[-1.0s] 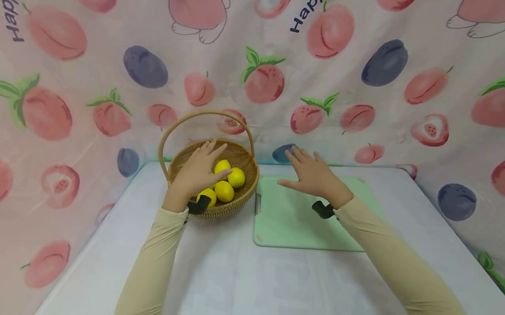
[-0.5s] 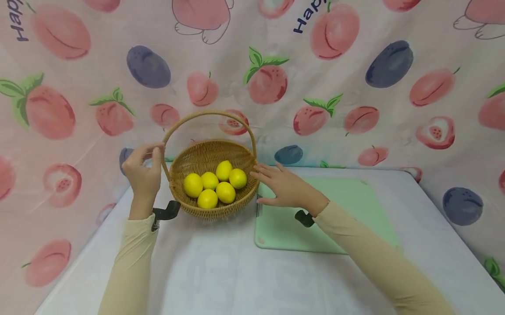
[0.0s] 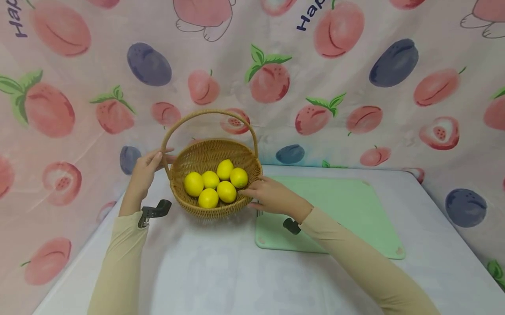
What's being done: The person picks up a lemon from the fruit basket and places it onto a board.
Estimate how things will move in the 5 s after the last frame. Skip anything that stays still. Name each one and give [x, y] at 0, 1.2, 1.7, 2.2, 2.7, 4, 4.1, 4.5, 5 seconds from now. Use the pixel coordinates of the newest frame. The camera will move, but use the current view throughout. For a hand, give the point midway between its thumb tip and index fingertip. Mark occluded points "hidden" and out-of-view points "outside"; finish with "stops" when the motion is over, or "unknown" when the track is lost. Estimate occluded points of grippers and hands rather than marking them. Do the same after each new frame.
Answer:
yellow lemon: [194, 184] [194, 184] [194, 184] [194, 184] [194, 184] [196, 192] [196, 191] [197, 193] [200, 195]
left hand: [171, 151] [186, 169] stops
right hand: [245, 201] [264, 188] [265, 185] [254, 163] [232, 153] [193, 190] [193, 190] [199, 191] [203, 194]

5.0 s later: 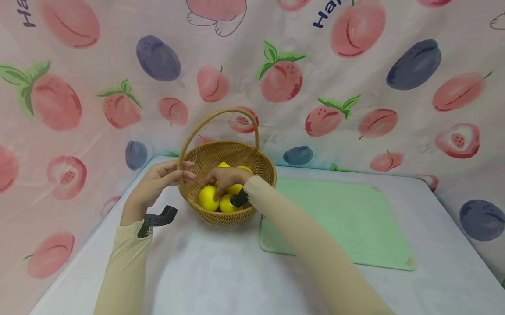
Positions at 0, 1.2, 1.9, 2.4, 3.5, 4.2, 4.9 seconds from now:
yellow lemon: [208, 198] [212, 199] [213, 191] [215, 182] [258, 169] [307, 170] [347, 176]
right hand: [208, 193] [213, 196] [215, 187] [217, 177] [262, 166] [312, 168] [351, 174]

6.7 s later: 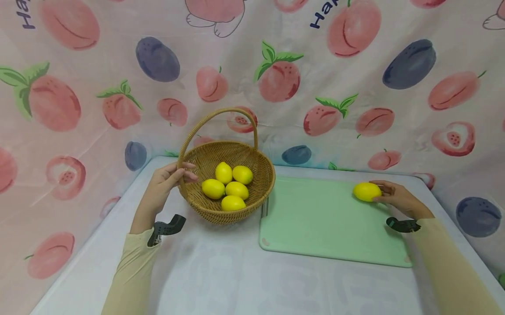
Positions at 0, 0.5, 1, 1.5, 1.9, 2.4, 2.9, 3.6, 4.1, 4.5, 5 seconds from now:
right hand: [370, 190] [369, 189] [368, 188] [369, 192] [369, 192] [372, 189] [369, 167] [316, 141] [269, 148] [240, 160] [222, 182]

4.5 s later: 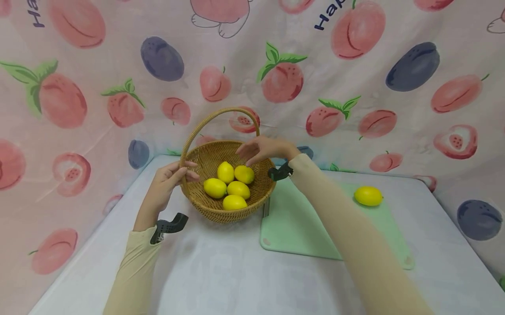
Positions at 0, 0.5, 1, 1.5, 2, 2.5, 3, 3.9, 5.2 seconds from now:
yellow lemon: [235, 203] [235, 203] [235, 203] [232, 203] [227, 203] [231, 201] [234, 200] [229, 197] [220, 175]
right hand: [242, 160] [224, 181] [227, 194] [228, 202] [222, 208] [226, 202] [230, 200] [228, 195] [221, 174]

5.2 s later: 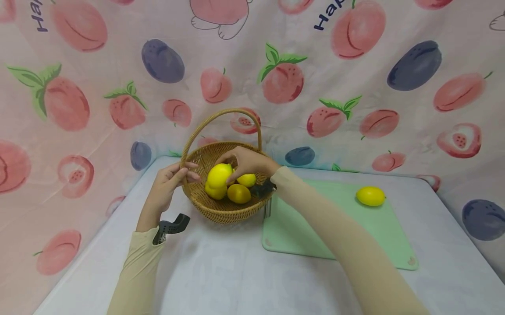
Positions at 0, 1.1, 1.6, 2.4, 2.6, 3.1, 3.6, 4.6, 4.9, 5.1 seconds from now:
yellow lemon: [220, 176] [258, 167] [289, 169] [329, 180] [332, 183] [334, 188] stops
right hand: [222, 175] [261, 165] [291, 168] [330, 180] [334, 182] [335, 187] [336, 189] [338, 191] stops

